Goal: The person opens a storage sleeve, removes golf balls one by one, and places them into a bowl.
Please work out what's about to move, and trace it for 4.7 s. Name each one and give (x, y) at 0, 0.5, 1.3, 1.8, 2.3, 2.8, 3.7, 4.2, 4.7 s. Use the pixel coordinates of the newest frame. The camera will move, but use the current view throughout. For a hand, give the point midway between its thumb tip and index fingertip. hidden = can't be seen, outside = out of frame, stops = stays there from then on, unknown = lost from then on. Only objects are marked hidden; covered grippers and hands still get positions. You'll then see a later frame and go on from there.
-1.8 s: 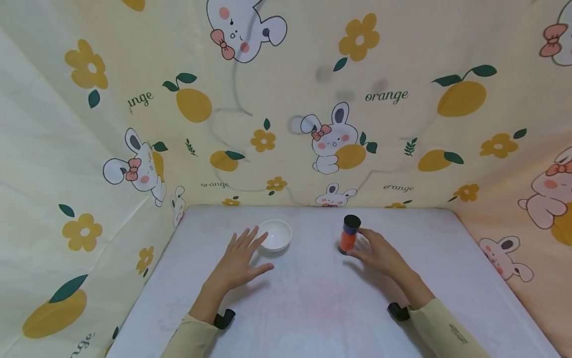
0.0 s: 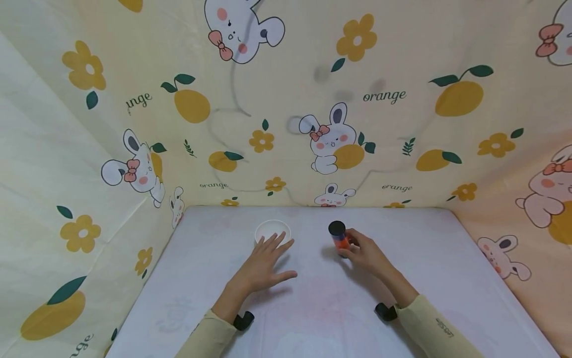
clear golf ball sleeve tube: (341, 242) (338, 246) (336, 257) (333, 262) (331, 265) (330, 267) stops
black round cap: (337, 229) (326, 237) (319, 250) (315, 256) (312, 258) (311, 260) (309, 262) stops
blue golf ball: (339, 237) (333, 242) (327, 254) (323, 259) (321, 262) (320, 264) (319, 266) stops
orange golf ball: (341, 243) (340, 247) (337, 258) (335, 263) (332, 266) (332, 268) stops
orange golf ball: (343, 248) (347, 252) (346, 262) (345, 267) (343, 270) stops
left hand: (301, 257) (303, 257) (309, 256) (314, 258) (319, 259) (320, 261) (318, 263) (318, 270) (318, 270)
right hand: (345, 242) (344, 249) (341, 261) (339, 266) (337, 269) (336, 272) stops

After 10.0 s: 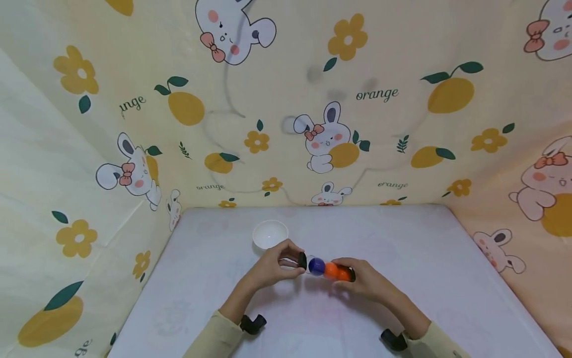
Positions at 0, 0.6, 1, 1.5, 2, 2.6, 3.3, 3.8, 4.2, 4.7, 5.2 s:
black round cap: (302, 261) (299, 263) (298, 269) (297, 278) (295, 277) stops
orange golf ball: (343, 274) (344, 271) (344, 270) (344, 270) (345, 271) (345, 272) (345, 270) (346, 266) stops
left hand: (310, 263) (306, 263) (305, 270) (305, 278) (301, 277) (301, 268) (313, 256) stops

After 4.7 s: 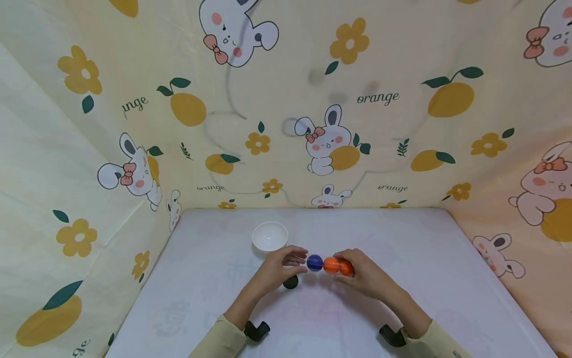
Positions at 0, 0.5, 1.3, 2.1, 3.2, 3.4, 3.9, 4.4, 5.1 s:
blue golf ball: (315, 263) (313, 263) (313, 259) (304, 259) (284, 246) (279, 244) (275, 239) stops
orange golf ball: (332, 265) (330, 263) (331, 259) (321, 259) (318, 261) stops
orange golf ball: (346, 267) (345, 265) (346, 260) (338, 259) stops
left hand: (313, 260) (312, 260) (312, 257) (310, 257) (291, 246) (287, 244) (282, 240) (280, 240) (294, 251)

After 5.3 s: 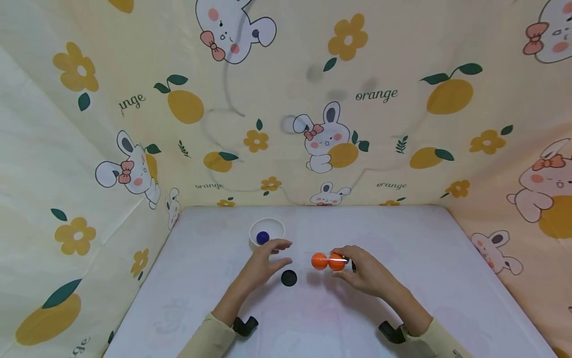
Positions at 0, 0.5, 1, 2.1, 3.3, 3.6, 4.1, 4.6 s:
orange golf ball: (319, 261) (319, 261) (318, 261) (304, 261) (302, 260) (301, 260) (293, 254) (284, 249)
orange golf ball: (336, 262) (336, 261) (336, 261) (321, 261) stops
left hand: (297, 251) (307, 258) (309, 259) (311, 261) (309, 259) (307, 259) (300, 254) (291, 249)

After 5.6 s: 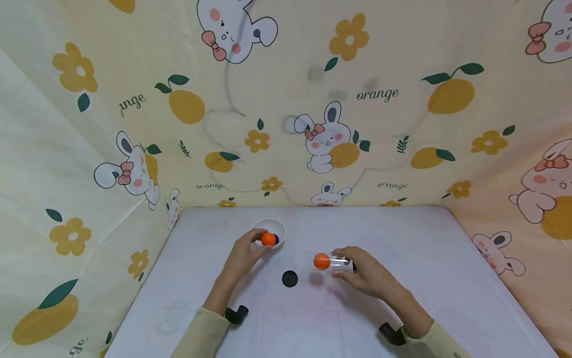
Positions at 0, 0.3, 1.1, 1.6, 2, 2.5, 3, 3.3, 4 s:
orange golf ball: (322, 262) (321, 261) (322, 261) (321, 261) (320, 262) (320, 263) (320, 263) (320, 263) (307, 262)
left hand: (276, 240) (273, 238) (273, 239) (284, 246) (296, 252) (305, 256) (310, 260) stops

